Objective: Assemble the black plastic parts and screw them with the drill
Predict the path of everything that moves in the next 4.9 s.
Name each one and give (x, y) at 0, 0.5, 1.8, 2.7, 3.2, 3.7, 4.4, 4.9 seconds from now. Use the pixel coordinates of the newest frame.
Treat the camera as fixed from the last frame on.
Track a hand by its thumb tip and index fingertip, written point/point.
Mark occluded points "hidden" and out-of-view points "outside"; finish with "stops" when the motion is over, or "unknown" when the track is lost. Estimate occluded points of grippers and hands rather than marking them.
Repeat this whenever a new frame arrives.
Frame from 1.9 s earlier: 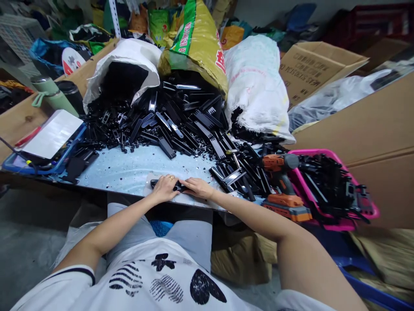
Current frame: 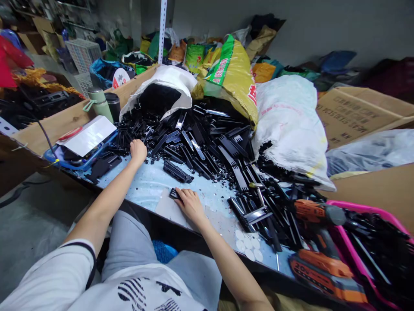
black plastic cover piece: (180, 196) (191, 204) (199, 211) (184, 208) (180, 203) (179, 208) stops
left hand: (146, 145)/(145, 144) (183, 196)/(187, 189) (192, 195)/(194, 190) (181, 202)/(178, 189) (186, 203)/(191, 199) (188, 209)/(194, 204) (193, 212)/(197, 206) (195, 224)/(196, 205)
right hand: (176, 201)/(176, 188) (192, 193)/(190, 183) (197, 201)/(194, 189) (222, 189)/(223, 180) (272, 172)/(275, 170) (273, 163)/(270, 163) (203, 230)/(206, 227) (202, 226)/(206, 221)

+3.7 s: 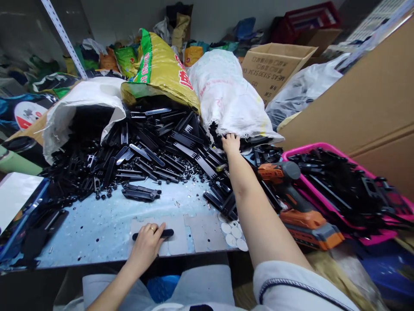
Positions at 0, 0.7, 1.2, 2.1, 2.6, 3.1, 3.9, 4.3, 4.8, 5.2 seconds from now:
black plastic cover piece: (155, 234) (152, 231) (149, 235) (152, 231) (148, 221) (148, 221) (149, 232) (148, 234) (155, 228) (155, 228)
forked black plastic arm: hidden (178, 259) (177, 263) (176, 256) hidden hidden (167, 245) (168, 249) (175, 240) (181, 238)
left hand: (160, 235)/(165, 225) (165, 237)/(168, 226) (169, 253)/(164, 229) (170, 250)/(165, 224) (194, 226)/(190, 205) (195, 233)/(191, 209) (166, 241)/(161, 223) (168, 248)/(164, 227) (154, 184)/(158, 181) (155, 186)/(157, 184)
right hand: (224, 141)/(223, 141) (181, 255)/(185, 246) (174, 255)/(180, 243) (174, 249)/(179, 236) (181, 227)/(181, 224) (180, 229)/(177, 226) (171, 238)/(176, 230) (173, 241)/(178, 230) (179, 236)/(185, 227) (187, 179)/(184, 176)

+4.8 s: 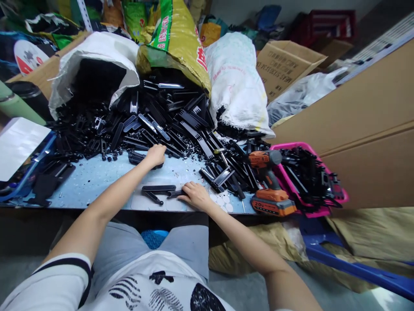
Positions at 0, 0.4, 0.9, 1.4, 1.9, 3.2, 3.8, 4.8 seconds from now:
black plastic cover piece: (159, 188) (159, 188) (160, 187) (162, 187) (163, 187) (144, 165) stops
black plastic cover piece: hidden hidden hidden hidden hidden (167, 156) (161, 186) (164, 183)
left hand: (161, 153)/(164, 151) (164, 153)/(166, 152) (144, 186)/(146, 183) (160, 196)/(161, 185) (170, 192)/(162, 185) (130, 151)/(124, 143) (123, 156)/(124, 151) (154, 182)/(157, 174)
right hand: (180, 195)/(185, 190) (191, 153)/(189, 151) (180, 181)/(177, 179) (176, 186)/(173, 186) (178, 196)/(186, 187) (162, 159)/(167, 149) (163, 189)/(160, 179) (164, 187)/(161, 173)

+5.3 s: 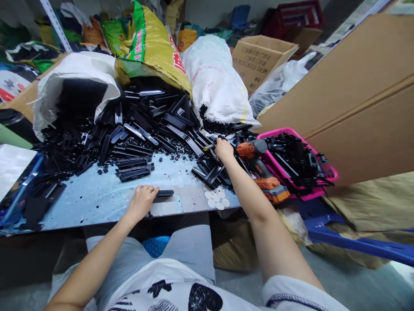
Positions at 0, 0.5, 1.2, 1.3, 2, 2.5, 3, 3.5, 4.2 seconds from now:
black plastic cover piece: (157, 194) (154, 196) (151, 197) (150, 198) (147, 199) (147, 200) (156, 195) stops
forked black plastic arm: hidden (244, 125) (222, 113) (201, 130) (173, 203) (172, 201) (182, 198) (182, 198) (174, 201)
left hand: (152, 194)/(159, 188) (151, 198)/(155, 189) (148, 198)/(152, 192) (150, 199)/(152, 192) (166, 209)/(161, 192) (169, 211)/(163, 197) (163, 163)/(163, 162) (138, 193)/(136, 194) (141, 191)/(139, 187)
right hand: (219, 144)/(219, 142) (228, 128)/(235, 125) (220, 116)/(224, 115) (199, 134)/(199, 131) (169, 207)/(173, 202) (172, 205)/(175, 199) (177, 158)/(176, 157) (177, 165)/(176, 159) (171, 194)/(169, 194)

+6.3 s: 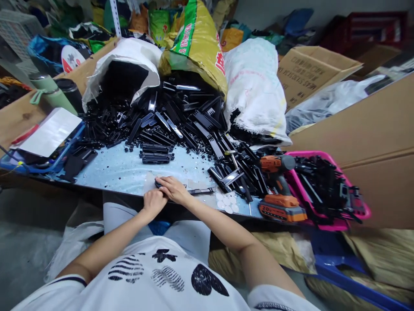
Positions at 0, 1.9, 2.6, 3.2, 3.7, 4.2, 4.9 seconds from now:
black plastic cover piece: (164, 185) hidden (152, 166) stops
black plastic cover piece: hidden hidden (164, 122) (165, 124) (174, 185) (177, 181) (179, 183)

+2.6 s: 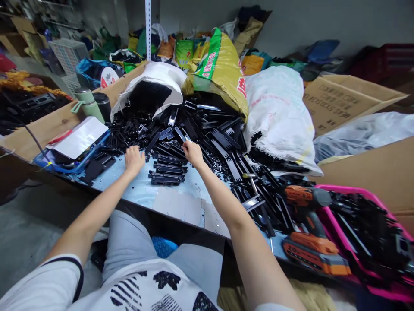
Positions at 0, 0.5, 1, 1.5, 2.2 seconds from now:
black plastic cover piece: (182, 137) (183, 139) (186, 203) (191, 200) (194, 204)
left hand: (147, 152)/(142, 150) (133, 149)/(132, 148) (175, 193)/(178, 187) (183, 200)/(186, 191) (188, 197)/(194, 188)
right hand: (181, 148)/(181, 146) (179, 149)/(180, 148) (186, 206)/(188, 197) (192, 201)/(188, 187) (191, 207)/(194, 190)

